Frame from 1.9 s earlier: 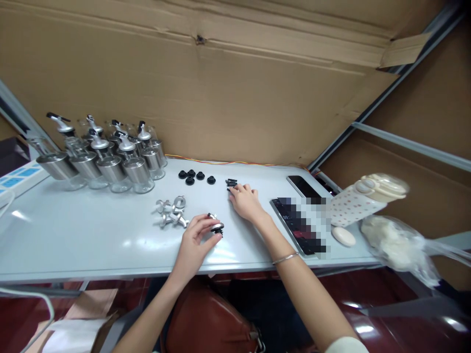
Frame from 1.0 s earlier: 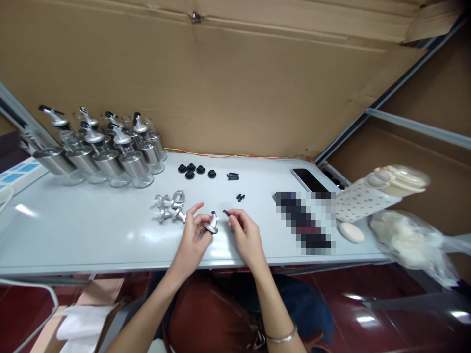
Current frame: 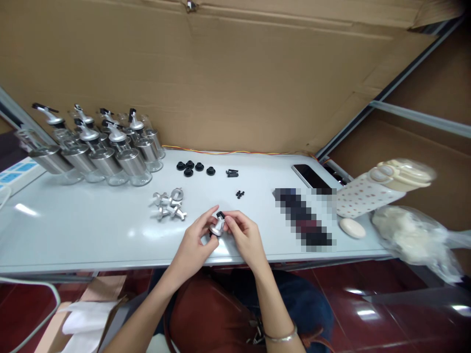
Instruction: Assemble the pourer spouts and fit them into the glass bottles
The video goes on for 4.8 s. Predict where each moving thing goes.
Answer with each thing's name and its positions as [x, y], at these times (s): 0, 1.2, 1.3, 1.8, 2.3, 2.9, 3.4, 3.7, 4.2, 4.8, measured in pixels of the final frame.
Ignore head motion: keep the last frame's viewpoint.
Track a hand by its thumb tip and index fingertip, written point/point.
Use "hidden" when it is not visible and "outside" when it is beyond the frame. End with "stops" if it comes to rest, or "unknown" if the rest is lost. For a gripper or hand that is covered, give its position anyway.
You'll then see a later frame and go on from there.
silver pourer spout with black stopper: [218, 227] [215, 222] [215, 222] [214, 219] [215, 223] [222, 219] [233, 210] [236, 209] [242, 181] [227, 191]
black spout lever cap: [221, 215] [217, 213] [217, 213] [215, 207] [215, 211] [220, 209] [232, 200] [235, 199] [240, 165] [231, 172]
glass bottle with steel sleeve: [81, 158] [81, 158] [81, 158] [81, 158] [81, 158] [74, 160] [116, 197] [207, 225] [216, 219] [216, 217]
left hand: [216, 236]/[219, 208] [214, 232]/[213, 209] [214, 232]/[213, 209] [214, 227]/[210, 204] [170, 196]/[166, 175] [75, 139]/[57, 133] [103, 193]/[46, 167] [210, 214]/[206, 195] [227, 222]/[213, 197] [232, 227]/[213, 184]
right hand: [226, 217]/[220, 216] [215, 231]/[217, 212] [215, 231]/[216, 214] [218, 228]/[218, 211] [216, 231]/[218, 227] [221, 224]/[224, 220] [233, 215]/[227, 212] [239, 212]/[229, 207] [218, 221]/[241, 173] [215, 215]/[212, 192]

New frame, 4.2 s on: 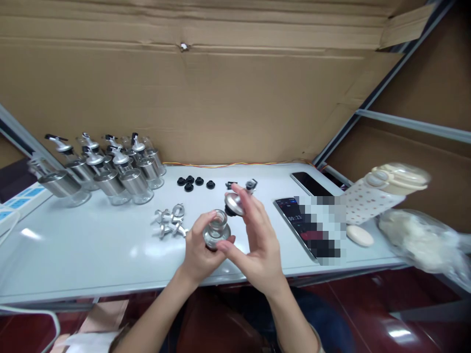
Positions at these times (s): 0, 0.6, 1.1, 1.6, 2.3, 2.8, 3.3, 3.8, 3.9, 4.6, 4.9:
silver pourer spout with black stopper: [235, 201] [222, 210] [220, 218] [217, 235] [38, 161] [68, 158] stops
black spout lever cap: [232, 185] [225, 192] [219, 210] [218, 222] [23, 150] [59, 150] stops
glass bottle with steel sleeve: [217, 235] [217, 234] [214, 237] [213, 249] [73, 190] [89, 186] stops
silver pourer spout body: [181, 230] [181, 230] [181, 230] [181, 230] [181, 230] [181, 230] [181, 230] [187, 236] [194, 234] [218, 239] [223, 245]
left hand: [228, 237]/[212, 214] [233, 242]/[211, 201] [233, 245]/[210, 217] [229, 252]/[209, 229] [66, 173]/[30, 163] [87, 170]/[60, 160] [149, 220]/[160, 208] [183, 236]/[183, 234] [192, 237]/[192, 240] [218, 250]/[216, 236] [223, 259]/[225, 247]
right hand: [218, 238]/[235, 191] [214, 232]/[210, 210] [219, 233]/[206, 226] [213, 262]/[220, 235] [223, 231]/[222, 222] [220, 235]/[217, 228] [215, 241]/[208, 236] [216, 240]/[210, 236] [215, 241]/[211, 237] [229, 231]/[225, 230] [226, 232]/[223, 233]

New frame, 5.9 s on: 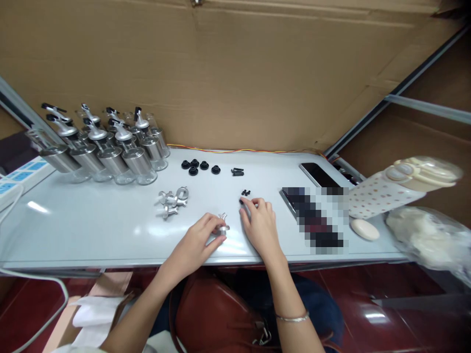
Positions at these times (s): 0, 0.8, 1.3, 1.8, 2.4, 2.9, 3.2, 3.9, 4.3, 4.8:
silver pourer spout body: [222, 225] [217, 221] [218, 220] [220, 221] [219, 221] [221, 223] [219, 222] [220, 219] [224, 215] [228, 216]
small black spout plug: [242, 200] [239, 206] [237, 210] [226, 214] [227, 214] [229, 213] [226, 213] [226, 210] [230, 204] [235, 207]
left hand: [222, 236]/[226, 229] [216, 224]/[219, 225] [215, 224]/[219, 225] [213, 225]/[220, 225] [211, 226]/[219, 229] [218, 229]/[222, 224] [214, 228]/[219, 224] [214, 224]/[221, 218] [215, 225]/[225, 211] [182, 199]/[182, 185]
right hand: [244, 210]/[241, 200] [238, 197]/[234, 189] [239, 211]/[233, 211] [228, 217]/[227, 214] [228, 219]/[226, 215] [230, 215]/[232, 216] [222, 225]/[229, 217] [220, 229]/[229, 213] [226, 225]/[225, 221] [227, 225]/[229, 222]

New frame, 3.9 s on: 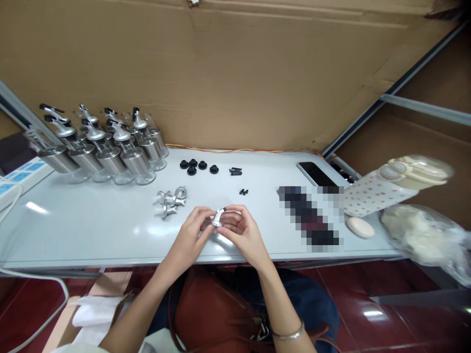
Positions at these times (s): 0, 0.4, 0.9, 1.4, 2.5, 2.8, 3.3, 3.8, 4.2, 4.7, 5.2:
silver pourer spout body: [218, 218] [222, 213] [225, 215] [228, 215] [241, 217] [232, 217] [232, 213] [231, 215] [231, 218] stops
small black spout plug: [224, 209] [228, 203] [232, 206] [234, 207] hidden hidden hidden hidden hidden hidden hidden
black ribbed stopper: [191, 171] [191, 171] [191, 171] [190, 167] [222, 219] [220, 220] [220, 216] [220, 216] [222, 219] stops
left hand: [212, 223]/[219, 217] [213, 224]/[223, 210] [181, 198]/[181, 184] [191, 172]/[194, 165] [218, 216]/[221, 223] [217, 218]/[220, 221] [218, 222]/[220, 216] [217, 220]/[221, 214] [219, 224]/[223, 217] [217, 228]/[223, 222] [218, 228]/[220, 224]
right hand: [218, 228]/[226, 212] [224, 223]/[223, 220] [224, 223]/[227, 220] [225, 222]/[229, 222] [235, 211]/[236, 212] [229, 217]/[233, 214] [231, 216]/[234, 211] [229, 220]/[232, 214] [218, 229]/[232, 215] [215, 229]/[230, 217] [217, 227]/[229, 219]

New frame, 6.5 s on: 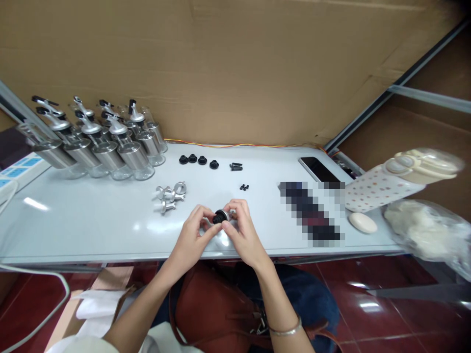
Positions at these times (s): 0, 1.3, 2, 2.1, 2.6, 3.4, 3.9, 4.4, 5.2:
silver pourer spout body: [225, 214] [216, 213] [217, 216] [217, 216] [218, 221] [218, 219] [218, 220] [216, 210] [213, 213]
left hand: [219, 222]/[215, 221] [217, 225]/[213, 212] [218, 224]/[217, 218] [217, 224]/[217, 219] [216, 230]/[217, 222] [218, 223]/[215, 220] [217, 229]/[216, 223] [216, 222]/[217, 212] [214, 224]/[216, 210]
right hand: [222, 221]/[223, 214] [221, 224]/[217, 214] [221, 225]/[218, 218] [222, 226]/[218, 219] [224, 233]/[219, 225] [221, 224]/[218, 220] [222, 230]/[218, 223] [215, 226]/[219, 213] [237, 193]/[230, 190]

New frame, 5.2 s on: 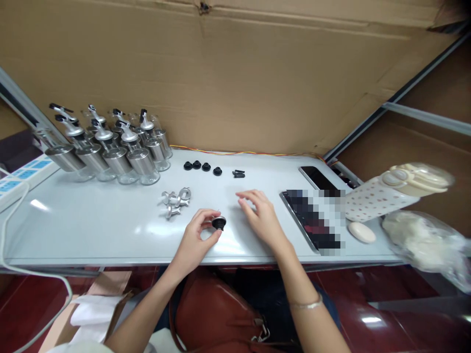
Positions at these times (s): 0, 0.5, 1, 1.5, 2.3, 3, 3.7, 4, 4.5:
black ribbed stopper: [219, 225] [220, 226] [217, 226] [222, 229] [223, 233] stops
black spout lever cap: [238, 172] [240, 171] [243, 165] [241, 201] [227, 211] [225, 214] stops
left hand: [220, 229]/[221, 216] [219, 232]/[223, 220] [218, 232]/[222, 219] [221, 234]/[226, 222] [226, 237]/[216, 205] [224, 237]/[216, 206] [225, 237]/[214, 204] [224, 236]/[211, 204] [225, 239]/[216, 211]
right hand: [241, 200]/[234, 197] [247, 170]/[245, 170] [251, 167]/[248, 170] [245, 210]/[244, 214] [233, 220]/[228, 213] [230, 222]/[226, 219] [231, 222]/[227, 218] [220, 233]/[226, 218] [222, 232]/[226, 223]

